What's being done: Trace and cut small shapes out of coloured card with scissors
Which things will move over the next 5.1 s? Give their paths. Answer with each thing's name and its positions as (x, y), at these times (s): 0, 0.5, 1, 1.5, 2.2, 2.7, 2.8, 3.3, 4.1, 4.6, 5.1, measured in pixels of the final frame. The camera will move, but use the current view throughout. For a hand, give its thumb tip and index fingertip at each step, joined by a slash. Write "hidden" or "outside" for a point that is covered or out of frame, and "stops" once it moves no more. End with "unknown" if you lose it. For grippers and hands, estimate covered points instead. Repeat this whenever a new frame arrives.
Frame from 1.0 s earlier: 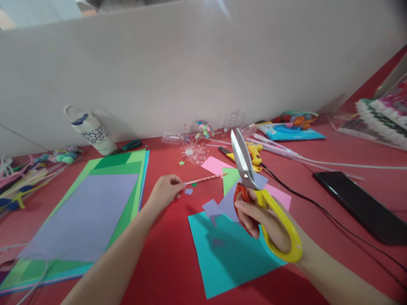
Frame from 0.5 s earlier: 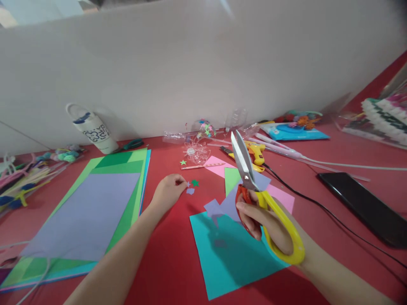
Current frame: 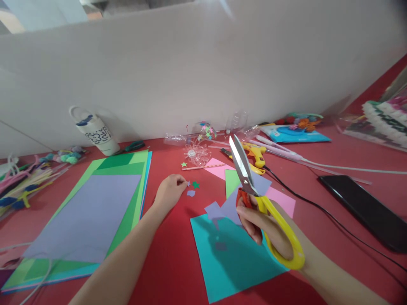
yellow and red scissors: (254, 197) (254, 197) (253, 196) (251, 195) (252, 194) (260, 190) (258, 192) (258, 196) (255, 204) (240, 224) (240, 228)
small piece of purple card: (214, 212) (214, 212) (214, 212) (214, 207) (228, 208) (236, 214) (235, 216) (231, 213) (222, 202) (188, 178) (187, 180)
left hand: (187, 183)/(187, 187) (184, 186)/(194, 188) (214, 217)/(215, 200) (212, 213)/(216, 198) (217, 200)/(218, 203) (228, 214)/(228, 211) (230, 214)/(226, 208) (222, 212)/(218, 208) (224, 203)/(219, 205) (196, 180)/(196, 185) (196, 183)/(195, 192)
right hand: (235, 206)/(252, 225) (234, 206)/(251, 224) (233, 204)/(252, 222) (233, 204)/(251, 223) (234, 201)/(246, 216) (238, 203)/(244, 205) (238, 206)/(243, 206) (239, 206)/(243, 205) (233, 209)/(245, 212) (224, 241)/(233, 236) (231, 242)/(236, 243)

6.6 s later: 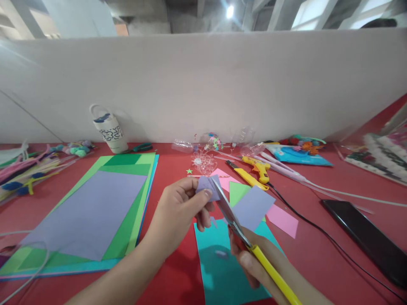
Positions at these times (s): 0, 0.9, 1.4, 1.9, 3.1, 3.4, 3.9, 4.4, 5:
small piece of purple card: (209, 188) (208, 188) (208, 188) (206, 191) (211, 198) (211, 197) (212, 198) (218, 198) (219, 200)
left hand: (212, 191)/(212, 199) (210, 191)/(213, 200) (210, 192)/(211, 200) (203, 185)/(201, 194) (208, 193)/(204, 205) (209, 193)/(205, 205) (209, 193)/(205, 206) (216, 197)/(216, 210) (215, 201)/(215, 215)
right hand: (232, 249)/(236, 256) (234, 245)/(241, 259) (233, 245)/(241, 256) (230, 245)/(240, 257) (238, 251)/(244, 259) (239, 249)/(244, 260) (234, 249)/(241, 257) (244, 256)/(243, 257) (244, 253)/(239, 261)

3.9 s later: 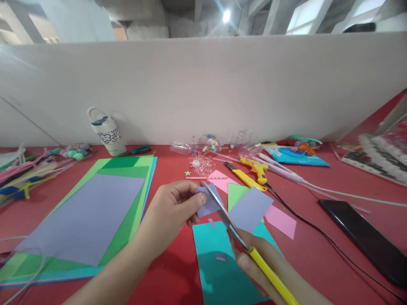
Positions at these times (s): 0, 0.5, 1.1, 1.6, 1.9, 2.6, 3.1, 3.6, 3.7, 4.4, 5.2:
yellow and red scissors: (244, 244) (245, 241) (246, 243) (246, 245) (245, 244) (245, 245) (262, 230) (268, 228) (270, 225) hidden (245, 246)
small piece of purple card: (209, 200) (215, 200) (216, 202) (217, 202) (216, 202) (217, 203) (230, 234) (230, 229) (229, 225) (197, 186) (201, 190)
left hand: (206, 195)/(202, 208) (213, 199)/(213, 212) (212, 203)/(212, 218) (216, 203)/(216, 217) (215, 204)/(216, 218) (217, 203)/(219, 217) (222, 236)/(224, 242) (234, 233)/(226, 237) (240, 237)/(230, 241) (203, 193)/(203, 200) (209, 198)/(209, 206)
right hand: (232, 252)/(240, 259) (241, 258)/(241, 260) (242, 256)/(237, 263) (238, 250)/(238, 264) (237, 250)/(236, 265) (235, 249)/(241, 263) (242, 231)/(249, 252) (238, 230)/(252, 251) (239, 228)/(255, 250) unknown

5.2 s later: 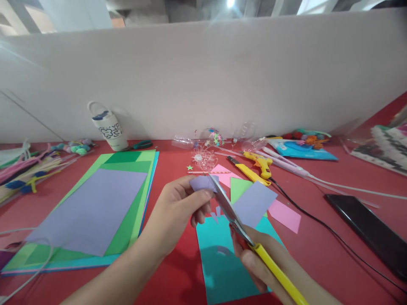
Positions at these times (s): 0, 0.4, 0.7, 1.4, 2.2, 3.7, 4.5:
yellow and red scissors: (248, 240) (248, 240) (248, 239) (248, 240) (249, 234) (250, 238) (276, 222)
small piece of purple card: (203, 184) (203, 184) (202, 184) (202, 183) (208, 188) (218, 199) (235, 224)
left hand: (211, 191)/(211, 200) (211, 191)/(212, 199) (210, 191)/(212, 199) (211, 192)/(211, 200) (208, 188)/(206, 194) (217, 198)/(214, 206) (241, 222)/(231, 230)
right hand: (238, 248)/(242, 256) (238, 247)/(246, 258) (234, 245)/(244, 257) (235, 245)/(248, 256) (242, 245)/(247, 252) (243, 245)/(241, 257) (250, 227)/(258, 249)

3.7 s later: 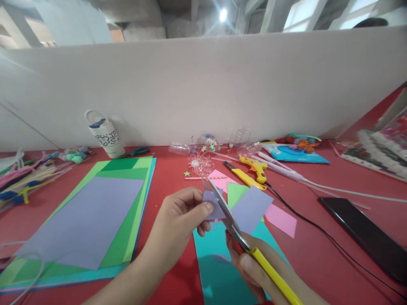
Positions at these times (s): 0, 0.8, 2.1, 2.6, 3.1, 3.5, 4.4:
yellow and red scissors: (245, 245) (270, 228) (258, 233) (244, 246) stops
small piece of purple card: (213, 206) (230, 231) (212, 196) (200, 189) stops
left hand: (212, 205)/(209, 214) (237, 229)/(227, 237) (217, 208)/(216, 215) (202, 199)/(205, 203) (201, 200)/(204, 204) (201, 200)/(203, 204) (200, 201)/(201, 207)
right hand: (238, 252)/(238, 265) (245, 233)/(254, 256) (250, 241)/(247, 251) (238, 261)/(245, 266) (234, 257)/(246, 265) stops

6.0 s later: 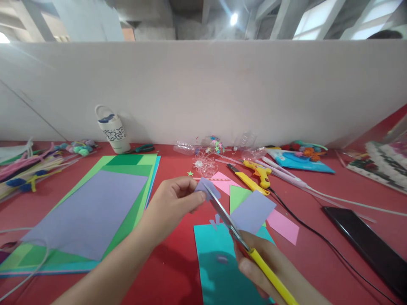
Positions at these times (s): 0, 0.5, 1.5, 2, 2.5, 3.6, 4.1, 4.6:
yellow and red scissors: (244, 245) (249, 244) (251, 247) (249, 247) (267, 228) (268, 233) (247, 250) (248, 249)
small piece of purple card: (207, 190) (208, 192) (210, 194) (210, 193) (236, 241) (233, 211) (215, 188) (217, 189)
left hand: (205, 194)/(204, 203) (212, 200)/(214, 203) (215, 200)/(217, 205) (216, 200)/(217, 205) (236, 254)/(233, 257) (230, 216)/(224, 224) (207, 195)/(202, 203) (209, 198)/(203, 205)
right hand: (238, 256)/(246, 264) (237, 258)/(240, 265) (241, 254)/(248, 266) (241, 252)/(248, 271) (246, 232)/(259, 260) (251, 234)/(255, 251) (231, 265)/(240, 267) (238, 257)/(249, 269)

